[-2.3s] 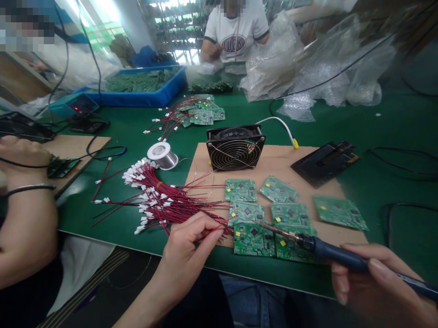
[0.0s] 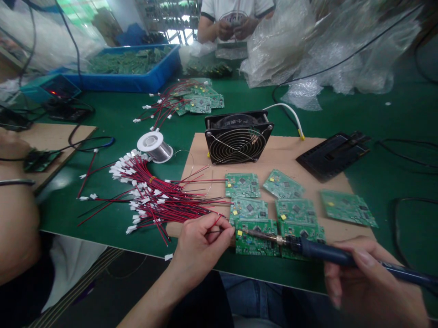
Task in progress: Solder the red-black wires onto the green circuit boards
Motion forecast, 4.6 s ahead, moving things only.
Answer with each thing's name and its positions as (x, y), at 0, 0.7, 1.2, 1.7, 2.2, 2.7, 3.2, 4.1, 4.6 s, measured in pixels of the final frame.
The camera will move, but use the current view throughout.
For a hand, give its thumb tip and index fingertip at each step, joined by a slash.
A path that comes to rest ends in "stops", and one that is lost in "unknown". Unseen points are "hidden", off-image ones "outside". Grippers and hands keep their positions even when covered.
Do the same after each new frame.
left hand: (230, 226)/(229, 236) (229, 225)/(229, 234) (229, 225)/(229, 236) (229, 229)/(228, 220) (228, 224)/(231, 231) stops
right hand: (347, 238)/(337, 250) (346, 239)/(335, 250) (350, 237)/(340, 250) (358, 240)/(346, 249) (362, 240)/(349, 250) (359, 241)/(348, 252) (356, 240)/(344, 250) (351, 240)/(340, 250) (352, 243)/(339, 250)

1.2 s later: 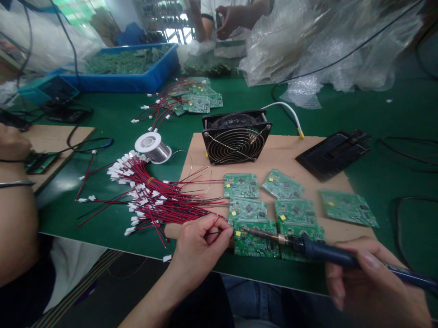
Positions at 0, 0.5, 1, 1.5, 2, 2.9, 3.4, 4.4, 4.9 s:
blue-handled soldering iron: (326, 253) (333, 252) (334, 253) (333, 255) (333, 255) (331, 255) (331, 255) (336, 255) (376, 248)
red-black wire with white connector: (211, 231) (213, 232) (210, 235) (214, 238) (214, 236) (215, 236) (215, 235) (215, 237) (219, 241)
left hand: (227, 226)/(227, 237) (228, 231)/(226, 220) (226, 225)/(230, 233) (231, 228)/(233, 236) (231, 227)/(230, 237) (230, 226)/(229, 236) (230, 226)/(229, 236) (230, 226)/(230, 235) (232, 227)/(234, 232)
right hand: (350, 238)/(340, 251) (358, 241)/(346, 250) (362, 241)/(349, 251) (359, 243)/(348, 253) (357, 241)/(345, 252) (351, 242)/(340, 251) (352, 244)/(339, 251) (366, 242)/(352, 250) unknown

